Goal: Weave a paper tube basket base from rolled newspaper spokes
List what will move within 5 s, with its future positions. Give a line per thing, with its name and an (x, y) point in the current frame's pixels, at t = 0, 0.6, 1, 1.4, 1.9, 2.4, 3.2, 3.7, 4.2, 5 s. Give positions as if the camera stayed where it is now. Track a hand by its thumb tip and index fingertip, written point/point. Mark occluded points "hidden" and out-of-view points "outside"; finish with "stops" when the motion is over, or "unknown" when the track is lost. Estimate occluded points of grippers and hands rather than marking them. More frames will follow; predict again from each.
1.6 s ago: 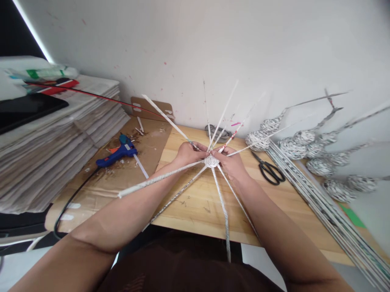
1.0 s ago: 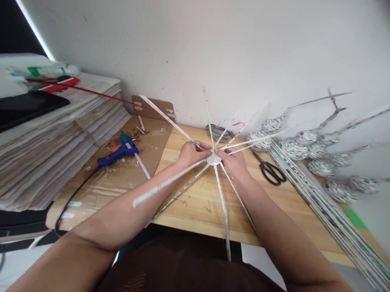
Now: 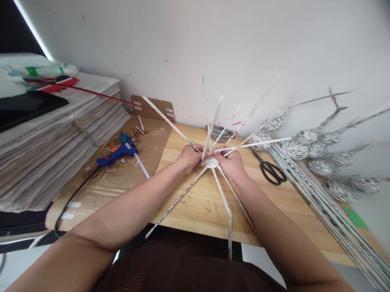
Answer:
woven newspaper basket base with radiating spokes: (211, 162) (208, 156) (209, 159) (211, 161) (204, 140) (211, 147) (222, 156) (216, 157) stops
left hand: (216, 153)/(210, 152) (212, 148)/(207, 150) (212, 149)/(206, 148) (213, 157)/(210, 157) (204, 137)/(201, 137) (211, 142)/(203, 145) (218, 156)/(220, 150) (216, 153)/(211, 148) (217, 155)/(211, 148) (213, 154)/(210, 153)
right hand: (212, 151)/(210, 154) (214, 146)/(213, 144) (210, 152)/(210, 149) (212, 148)/(211, 152) (219, 145)/(217, 145) (204, 157)/(206, 146) (218, 144)/(219, 149) (213, 146)/(213, 150) stops

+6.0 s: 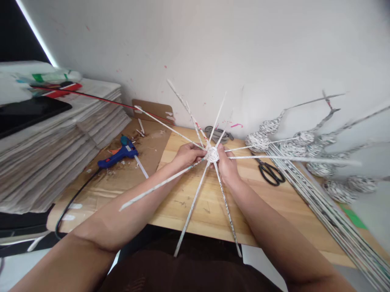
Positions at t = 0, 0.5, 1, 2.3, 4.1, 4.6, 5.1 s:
right hand: (218, 144)/(213, 151) (210, 149)/(209, 154) stops

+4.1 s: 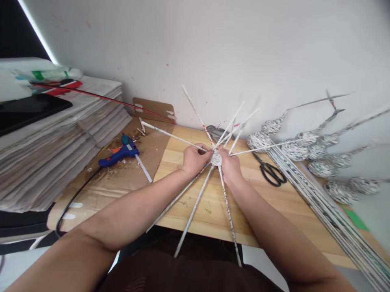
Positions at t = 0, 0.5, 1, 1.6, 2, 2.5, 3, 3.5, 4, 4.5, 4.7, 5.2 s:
woven newspaper basket base with radiating spokes: (216, 159) (215, 159) (215, 160) (216, 158) (215, 157) (216, 157) (235, 153) (220, 161) (218, 160) stops
left hand: (214, 152)/(212, 152) (214, 153)/(211, 150) (214, 153)/(208, 148) (215, 150)/(208, 147) (214, 149)/(206, 146) (215, 146)/(209, 147) (217, 153)/(216, 152) (215, 156)/(214, 155) (217, 154)/(214, 154) (217, 154)/(212, 153) (215, 155)/(210, 152) (215, 155)/(208, 148)

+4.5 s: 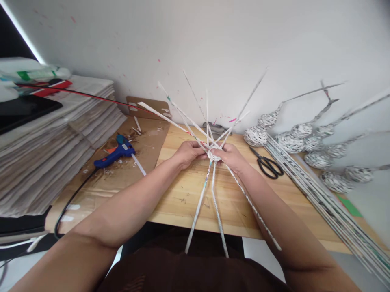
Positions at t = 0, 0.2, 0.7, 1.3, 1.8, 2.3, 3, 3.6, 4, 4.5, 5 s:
right hand: (208, 150)/(208, 150) (210, 148)/(212, 151) (209, 150)/(212, 152) (208, 150)/(212, 153) (208, 152)/(208, 153) (210, 143)/(210, 147) (205, 148)/(205, 142) (210, 142)/(211, 143) (214, 140)/(215, 142) (211, 142)/(211, 143) (209, 143)/(213, 148)

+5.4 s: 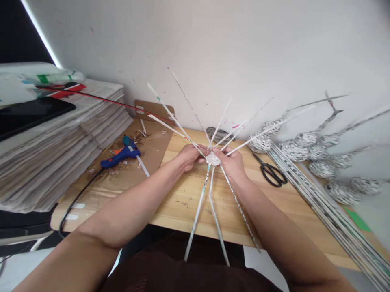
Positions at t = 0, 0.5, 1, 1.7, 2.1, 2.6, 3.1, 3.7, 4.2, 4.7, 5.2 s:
woven newspaper basket base with radiating spokes: (213, 159) (213, 159) (213, 160) (214, 159) (213, 160) (214, 158) (214, 158) (232, 155) (217, 163) (215, 160) (214, 161)
right hand: (213, 148)/(214, 152) (213, 147)/(214, 152) (214, 147)/(214, 153) (214, 147)/(216, 154) (213, 148)/(215, 153) (216, 147)/(216, 151) (215, 147)/(215, 153) (230, 144)/(230, 148) (212, 153)/(213, 156) stops

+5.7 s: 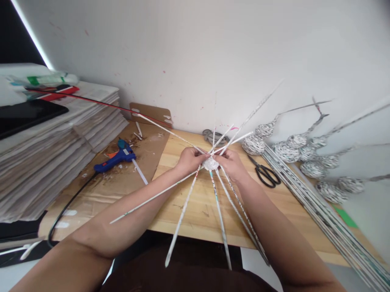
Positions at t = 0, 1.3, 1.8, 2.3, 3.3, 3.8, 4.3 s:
left hand: (211, 156)/(211, 157) (209, 150)/(206, 152) (210, 153)/(206, 152) (209, 152)/(204, 153) (211, 158)/(204, 155) stops

